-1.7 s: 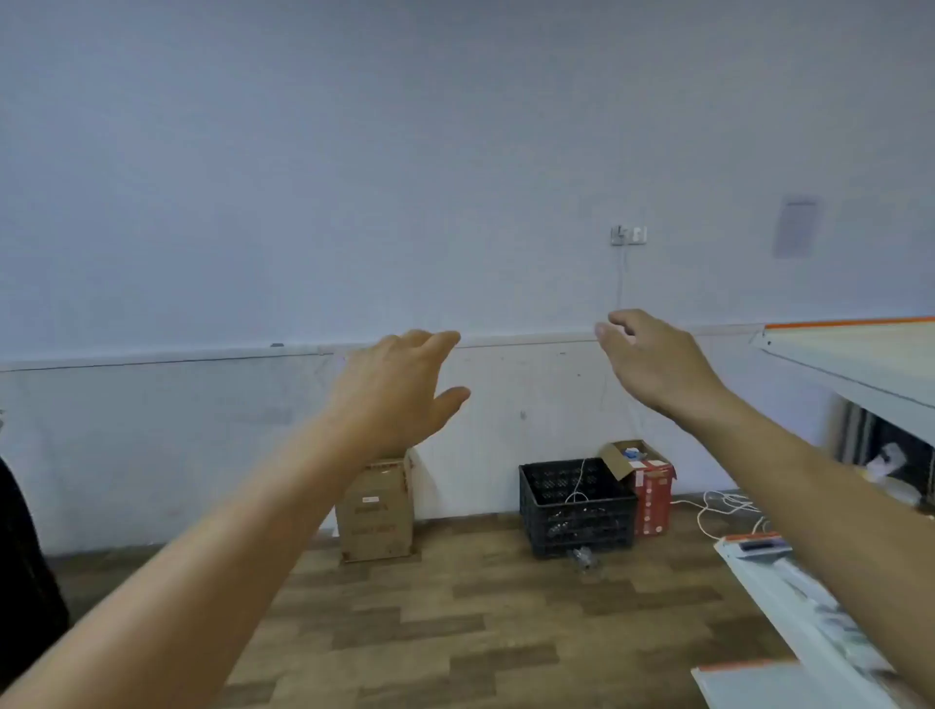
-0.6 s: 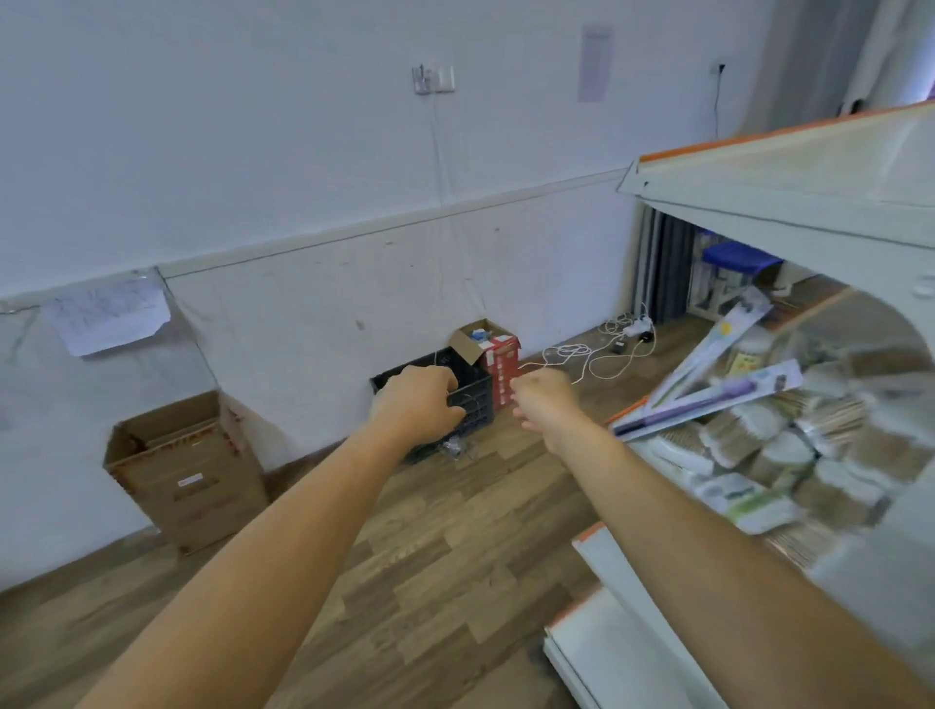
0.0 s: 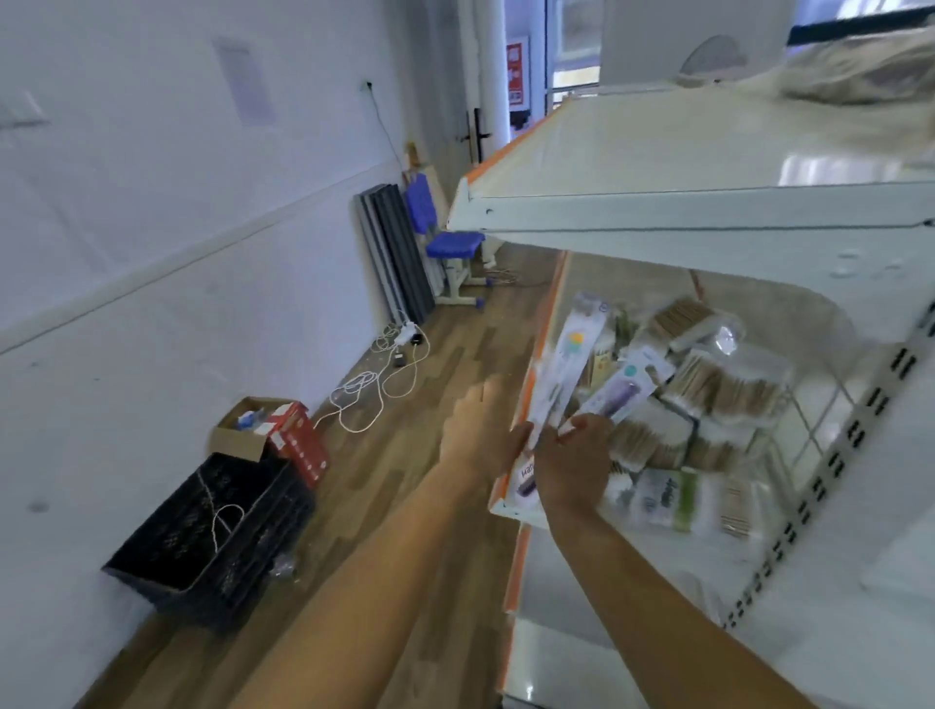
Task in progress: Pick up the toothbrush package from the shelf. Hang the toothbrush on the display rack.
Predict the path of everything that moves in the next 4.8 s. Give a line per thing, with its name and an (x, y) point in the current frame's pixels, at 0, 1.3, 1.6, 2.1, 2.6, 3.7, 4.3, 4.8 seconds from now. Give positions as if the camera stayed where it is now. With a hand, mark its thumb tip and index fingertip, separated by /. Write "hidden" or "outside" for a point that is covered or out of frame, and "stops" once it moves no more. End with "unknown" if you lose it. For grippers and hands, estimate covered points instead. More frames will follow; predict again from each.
yellow-bristle toothbrush package: (564, 373) (546, 345) (492, 342) (377, 298) (378, 263) (474, 196) (544, 180) (577, 175)
purple toothbrush package: (602, 409) (568, 372) (516, 350) (398, 304) (398, 268) (479, 193) (539, 170) (557, 156)
left hand: (527, 425)/(495, 386) (543, 397)/(527, 383) (496, 375)/(480, 365) (386, 318)/(375, 311) (384, 276)/(379, 271) (473, 201)/(475, 198) (540, 189)/(545, 181) (574, 179)/(579, 177)
right hand: (548, 425)/(570, 420) (557, 414)/(558, 415) (506, 380)/(517, 374) (397, 321)/(408, 317) (403, 278)/(406, 279) (486, 200)/(485, 201) (551, 179)/(548, 183) (580, 167)/(577, 169)

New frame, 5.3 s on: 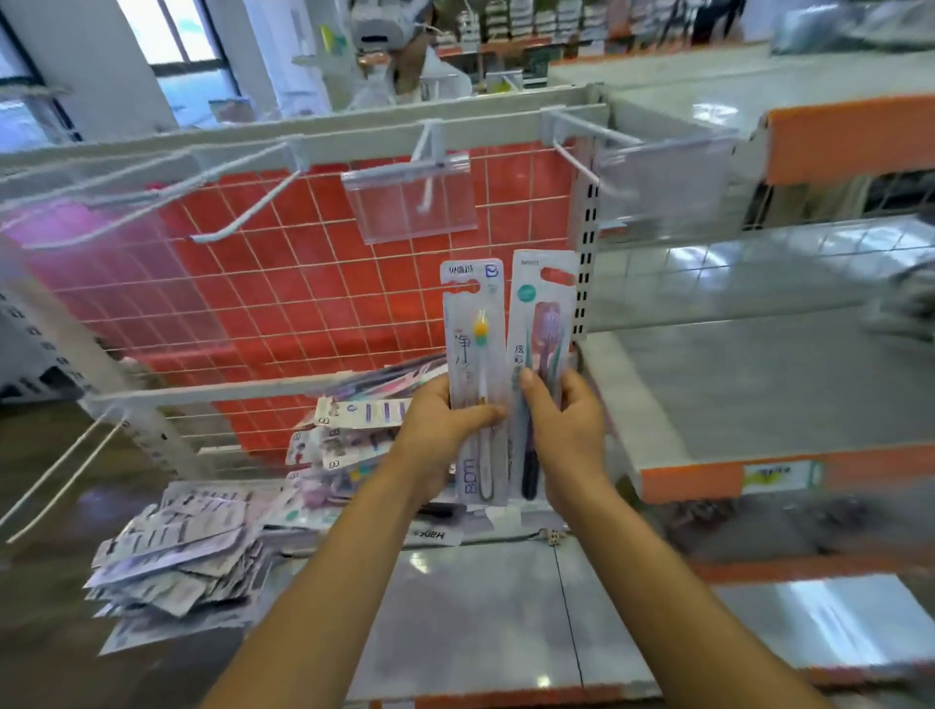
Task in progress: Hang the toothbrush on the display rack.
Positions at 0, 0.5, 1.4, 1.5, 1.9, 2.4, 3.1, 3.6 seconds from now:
yellow-bristle toothbrush package: (478, 380) (528, 337) (538, 294) (532, 290) (514, 268) (477, 291) (400, 284) (383, 277)
purple toothbrush package: (538, 373) (611, 333) (606, 291) (597, 276) (561, 224) (551, 220) (512, 216) (512, 216)
left hand: (503, 413)/(502, 381) (546, 386)/(549, 355) (549, 349)/(545, 325) (541, 345)/(539, 322) (510, 306)/(515, 308) (492, 327)/(496, 310) (464, 329)/(476, 313) (437, 307)/(458, 298)
right hand: (521, 367)/(520, 360) (583, 338)/(581, 348) (583, 293)/(581, 307) (577, 279)/(578, 299) (552, 216)/(546, 248) (543, 201)/(542, 230) (546, 303)/(543, 306) (482, 323)/(471, 337)

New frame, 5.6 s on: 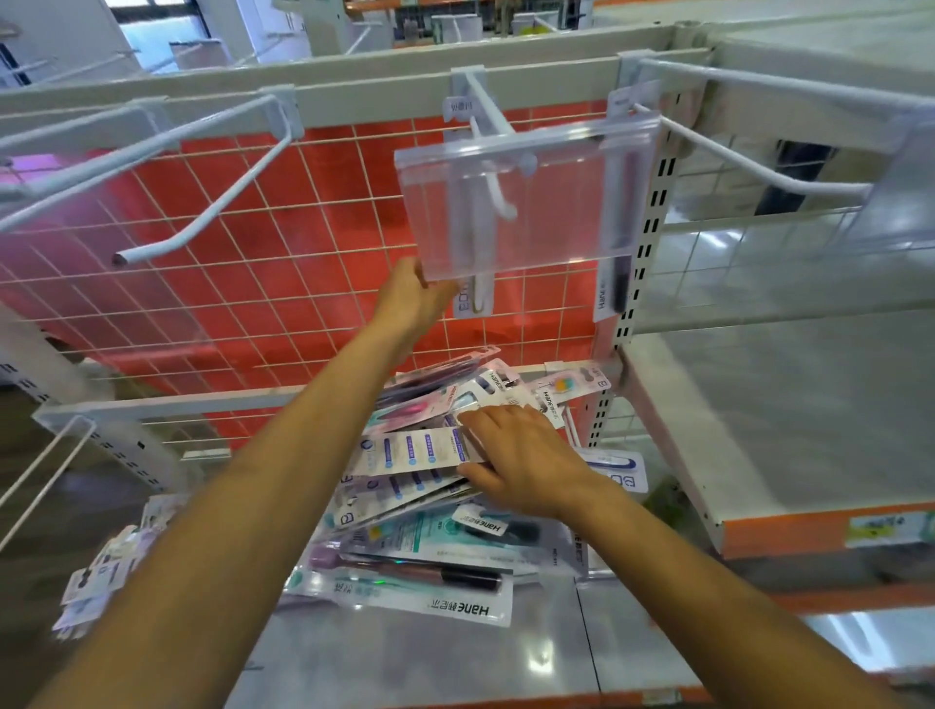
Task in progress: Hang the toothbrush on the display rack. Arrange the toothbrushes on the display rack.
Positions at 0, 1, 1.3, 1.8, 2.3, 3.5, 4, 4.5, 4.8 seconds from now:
pink-bristle toothbrush package: (427, 449) (378, 472) (378, 462) (421, 372) (427, 313) (323, 447) (251, 507) (311, 504) (452, 468)
purple toothbrush package: hidden (411, 406) (398, 398) (367, 391) (352, 354) (353, 402) (334, 422) (377, 402) (443, 388)
left hand: (462, 275)/(444, 267) (389, 432)/(412, 389) (384, 418)/(405, 376) (381, 405)/(395, 352) (377, 285)/(395, 328) (345, 318)/(381, 331) (340, 376)/(361, 362) (372, 375)/(400, 365) (443, 360)/(469, 349)
right hand: (458, 461)/(460, 416) (443, 471)/(434, 436) (447, 453)/(432, 413) (466, 402)/(474, 349) (480, 327)/(472, 356) (422, 372)/(398, 380) (376, 432)/(374, 397) (418, 422)/(414, 390) (488, 399)/(484, 369)

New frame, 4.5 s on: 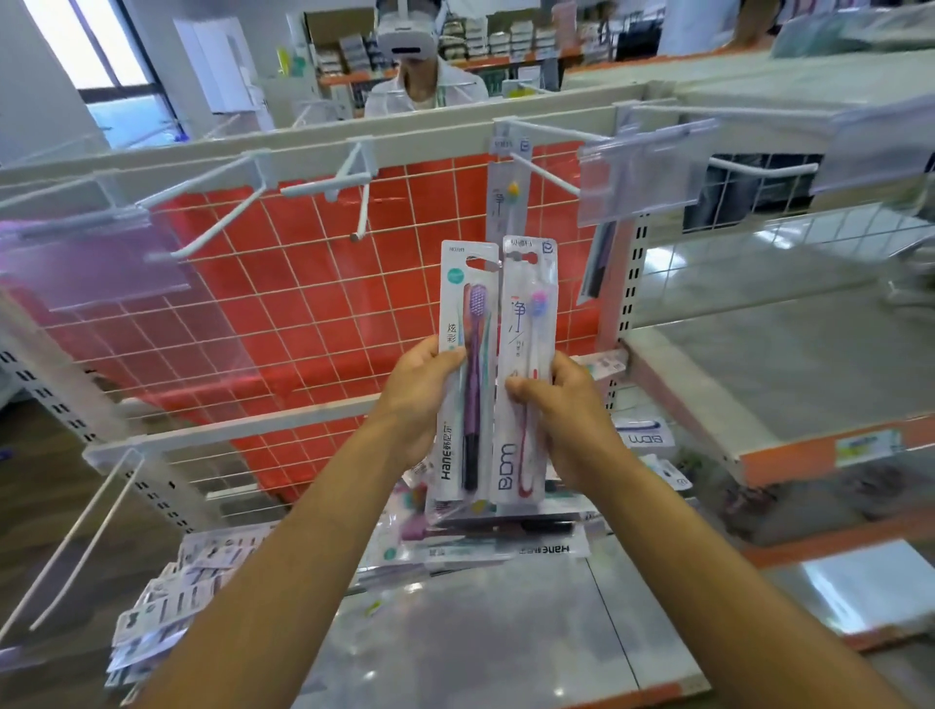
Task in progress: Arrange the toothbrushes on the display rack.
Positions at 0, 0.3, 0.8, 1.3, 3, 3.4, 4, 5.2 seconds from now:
pink-bristle toothbrush package: (524, 371) (573, 355) (698, 326) (723, 326) (700, 286) (702, 277) (673, 296) (473, 322)
purple toothbrush package: (466, 371) (518, 355) (654, 316) (736, 289) hidden hidden (620, 214) (613, 220)
left hand: (462, 349)/(483, 339) (518, 332)/(535, 323) (649, 303)/(667, 293) (742, 281)/(741, 264) unknown
right hand: (505, 381)/(502, 353) (559, 357)/(554, 332) (676, 338)/(673, 314) (680, 318)/(673, 319) (683, 303)/(690, 297) (691, 301)/(698, 302) (659, 319)/(655, 307) (486, 316)/(458, 336)

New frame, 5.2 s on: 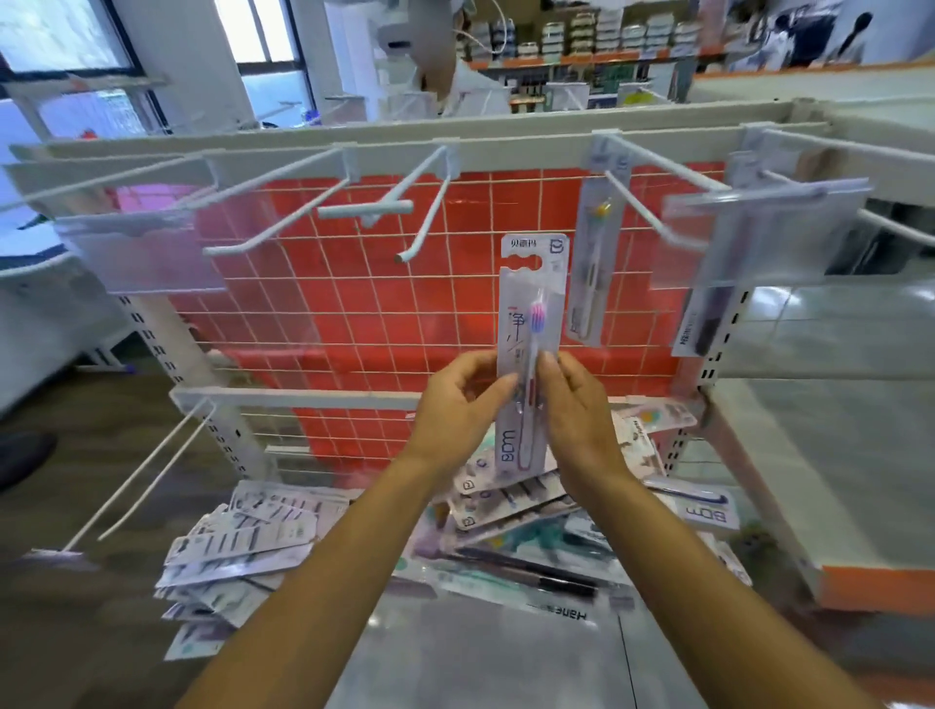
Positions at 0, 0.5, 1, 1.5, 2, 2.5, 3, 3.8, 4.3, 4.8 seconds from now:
pink-bristle toothbrush package: (527, 354) (463, 349) (409, 359) (431, 326) (449, 264) (450, 249) stops
left hand: (514, 374)/(520, 358) (464, 399)/(471, 384) (421, 404)/(425, 393) (440, 352)/(445, 346) (446, 292)/(454, 290) (449, 271)/(453, 279) (444, 350)/(399, 329) (515, 480)/(508, 436) (522, 475)/(511, 439) (473, 387)/(475, 376)
right hand: (542, 350)/(509, 365) (525, 329)/(464, 339) (494, 344)/(436, 362) (526, 358)/(481, 378) (522, 404)/(516, 411) (538, 461)/(507, 422) (574, 466)/(548, 446) (558, 471)/(526, 442) (563, 468)/(532, 448) (562, 477)/(525, 439)

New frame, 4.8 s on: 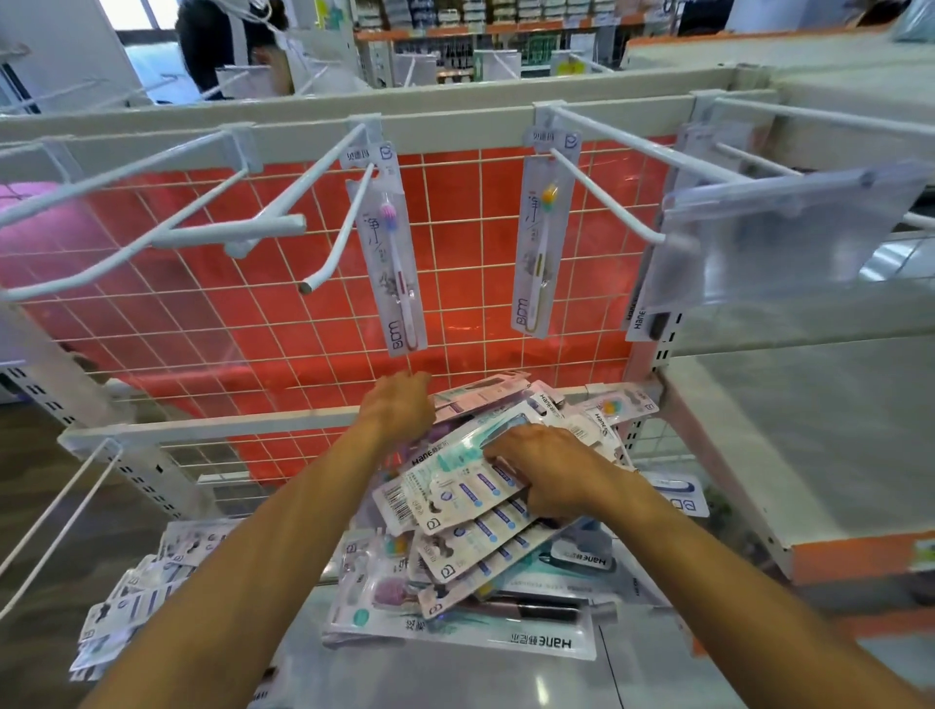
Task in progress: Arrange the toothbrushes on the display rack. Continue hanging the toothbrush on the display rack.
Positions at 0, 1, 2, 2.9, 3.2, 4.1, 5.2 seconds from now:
teal toothbrush package: (467, 395) (466, 400) (436, 427) (398, 396) (412, 409) (436, 421) (497, 385)
yellow-bristle toothbrush package: (482, 488) (482, 488) (481, 485) (498, 384) (486, 400) (498, 423) (616, 374)
left hand: (424, 397)/(425, 383) (421, 421)/(423, 404) (428, 469)/(411, 442) (387, 406)/(421, 406) (403, 409)/(434, 419) (471, 467)/(461, 432) (544, 443)/(531, 406)
right hand: (529, 488)/(486, 450) (525, 430)/(495, 400) (527, 490)/(499, 471) (529, 393)/(506, 377) (503, 393)/(482, 378) (507, 413)/(494, 412) (633, 422)/(627, 400)

